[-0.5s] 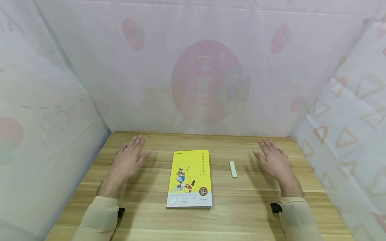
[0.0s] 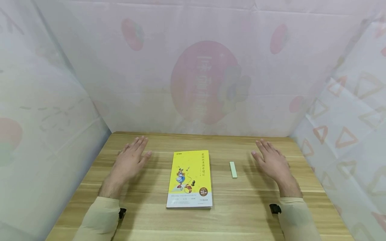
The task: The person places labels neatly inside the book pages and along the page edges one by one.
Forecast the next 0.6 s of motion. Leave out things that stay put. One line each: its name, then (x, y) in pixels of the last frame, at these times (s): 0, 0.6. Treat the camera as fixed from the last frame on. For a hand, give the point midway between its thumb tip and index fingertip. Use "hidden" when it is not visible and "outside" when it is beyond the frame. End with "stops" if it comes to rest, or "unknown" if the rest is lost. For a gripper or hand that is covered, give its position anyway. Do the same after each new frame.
left hand: (144, 145) (159, 150)
right hand: (248, 146) (237, 150)

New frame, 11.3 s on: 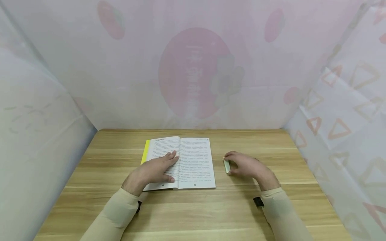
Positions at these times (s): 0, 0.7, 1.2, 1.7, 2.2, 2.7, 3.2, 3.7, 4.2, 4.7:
pale green sticky label: hidden hidden hidden hidden (227, 164) (226, 162) (225, 161) (226, 158) (227, 152) (221, 155)
right hand: (220, 166) (221, 167) (222, 163) (222, 161) (223, 160) (221, 161) (221, 161) (222, 159) (223, 155) (216, 157)

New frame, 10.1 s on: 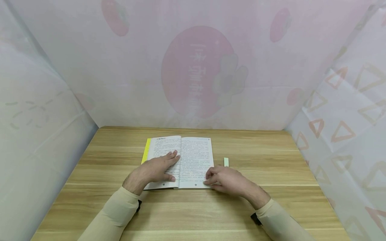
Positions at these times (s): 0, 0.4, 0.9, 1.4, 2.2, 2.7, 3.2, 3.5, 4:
right hand: (202, 185) (202, 190) (204, 187) (204, 181) (206, 174) (208, 172) (208, 170) (210, 169) (211, 167)

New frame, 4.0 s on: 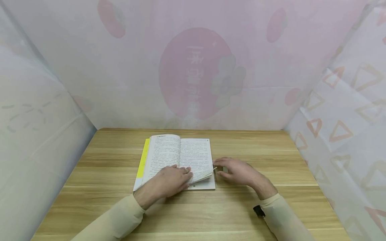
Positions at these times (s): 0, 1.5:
left hand: (185, 179) (171, 168)
right hand: (210, 168) (195, 163)

